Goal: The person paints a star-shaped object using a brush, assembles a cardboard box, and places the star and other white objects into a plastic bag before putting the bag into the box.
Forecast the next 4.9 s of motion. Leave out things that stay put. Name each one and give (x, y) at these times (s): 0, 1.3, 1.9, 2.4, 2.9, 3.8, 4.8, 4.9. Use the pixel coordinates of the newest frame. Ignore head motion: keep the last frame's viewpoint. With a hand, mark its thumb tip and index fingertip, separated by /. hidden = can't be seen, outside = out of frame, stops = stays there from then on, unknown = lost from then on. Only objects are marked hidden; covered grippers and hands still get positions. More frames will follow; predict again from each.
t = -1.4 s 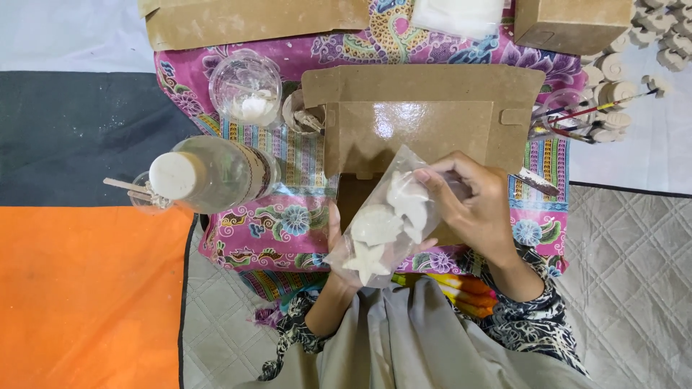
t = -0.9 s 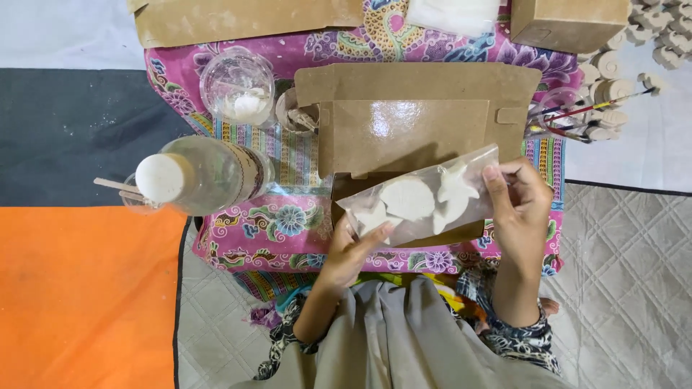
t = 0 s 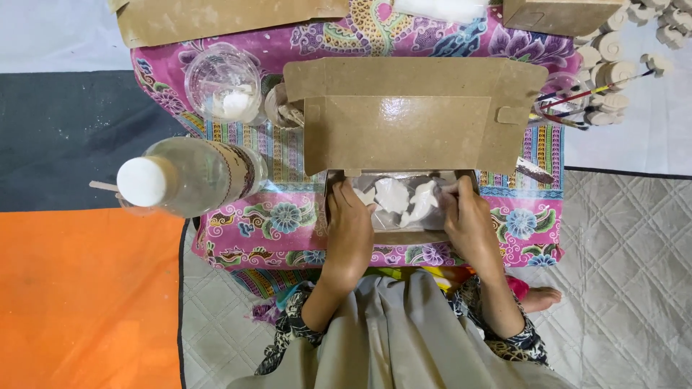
thin blue paintbrush: (564, 99) (564, 99) (564, 99) (572, 95) (611, 82) (409, 224) (402, 223) (402, 223)
left hand: (378, 198)/(350, 179) (411, 237)/(366, 192) (381, 240)/(373, 225) (379, 232)/(371, 218) (383, 233)/(372, 220) (373, 222)/(370, 218) stops
right hand: (448, 198)/(446, 195) (419, 208)/(422, 182) (550, 158)/(561, 154) (550, 102)/(583, 80) (634, 73)/(648, 73) (452, 227)/(445, 221) (604, 99)/(613, 88) (582, 94)/(589, 84)

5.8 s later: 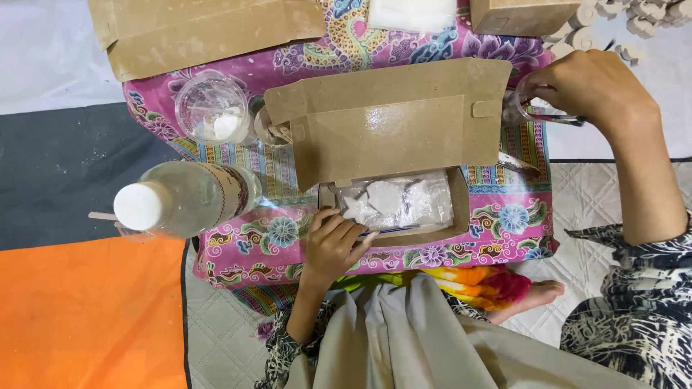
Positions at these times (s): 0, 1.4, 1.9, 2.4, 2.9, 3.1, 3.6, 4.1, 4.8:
left hand: (371, 229)/(364, 227) (326, 218)/(327, 208) (313, 189)/(279, 159) (301, 134)/(257, 112) (303, 138)/(278, 115) (303, 145)/(282, 124) (299, 136)/(295, 128) (295, 140)/(277, 123) (310, 138)/(266, 126)
right hand: (541, 92)/(535, 91) (414, 229)/(410, 229) (460, 160)/(459, 151) (389, 166)/(383, 152) (297, 117)/(281, 106) (293, 93)/(294, 91) (330, 131)/(327, 99) (330, 148)/(326, 122) (328, 147)/(322, 125)

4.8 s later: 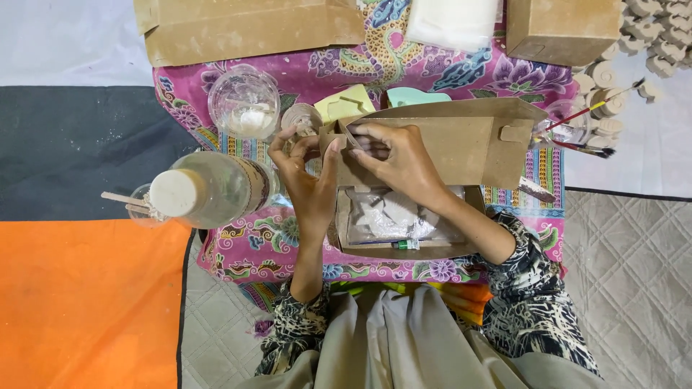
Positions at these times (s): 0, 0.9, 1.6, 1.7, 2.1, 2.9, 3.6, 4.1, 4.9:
left hand: (335, 143)/(292, 126) (342, 148)/(306, 131) (336, 152)/(333, 141) (341, 152)/(335, 141) (332, 143)/(331, 138) (469, 152)/(485, 138) (525, 93)/(530, 108) (509, 103)/(533, 90) (502, 136)/(500, 124)
right hand: (353, 154)/(349, 131) (347, 158)/(348, 143) (344, 160)/(348, 134) (346, 160)/(348, 131) (409, 151)/(415, 113) (493, 132)/(517, 108) (505, 130)/(519, 110) (496, 137)/(522, 108) (498, 130)/(512, 106)

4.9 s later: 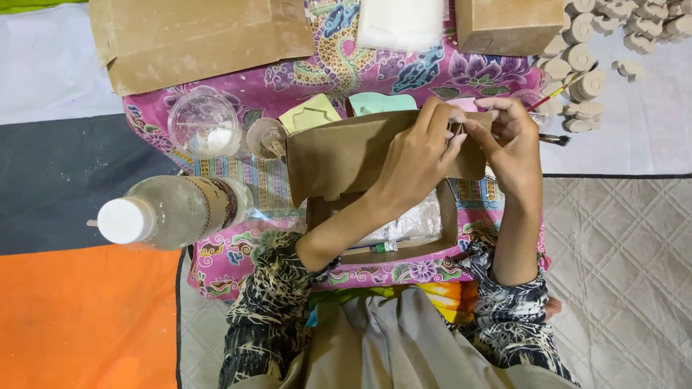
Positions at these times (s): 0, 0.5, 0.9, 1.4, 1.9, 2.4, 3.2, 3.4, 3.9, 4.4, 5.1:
left hand: (463, 131)/(459, 120) (461, 145)/(447, 140) (454, 143)/(454, 143) (454, 142)/(453, 140) (453, 144)/(451, 145) (457, 145)/(455, 143) (462, 141)/(444, 118) (460, 139)/(448, 116) (454, 143)/(437, 125) (447, 139)/(441, 147) (457, 147)/(450, 119)
right hand: (467, 124)/(477, 99) (458, 137)/(474, 104) (457, 135)/(472, 106) (470, 131)/(478, 113) (463, 135)/(474, 115) (473, 126)/(481, 125) (465, 127)/(464, 131) (465, 128)/(463, 134) (463, 128)/(469, 137) (462, 124)/(465, 135) (463, 129)/(463, 135)

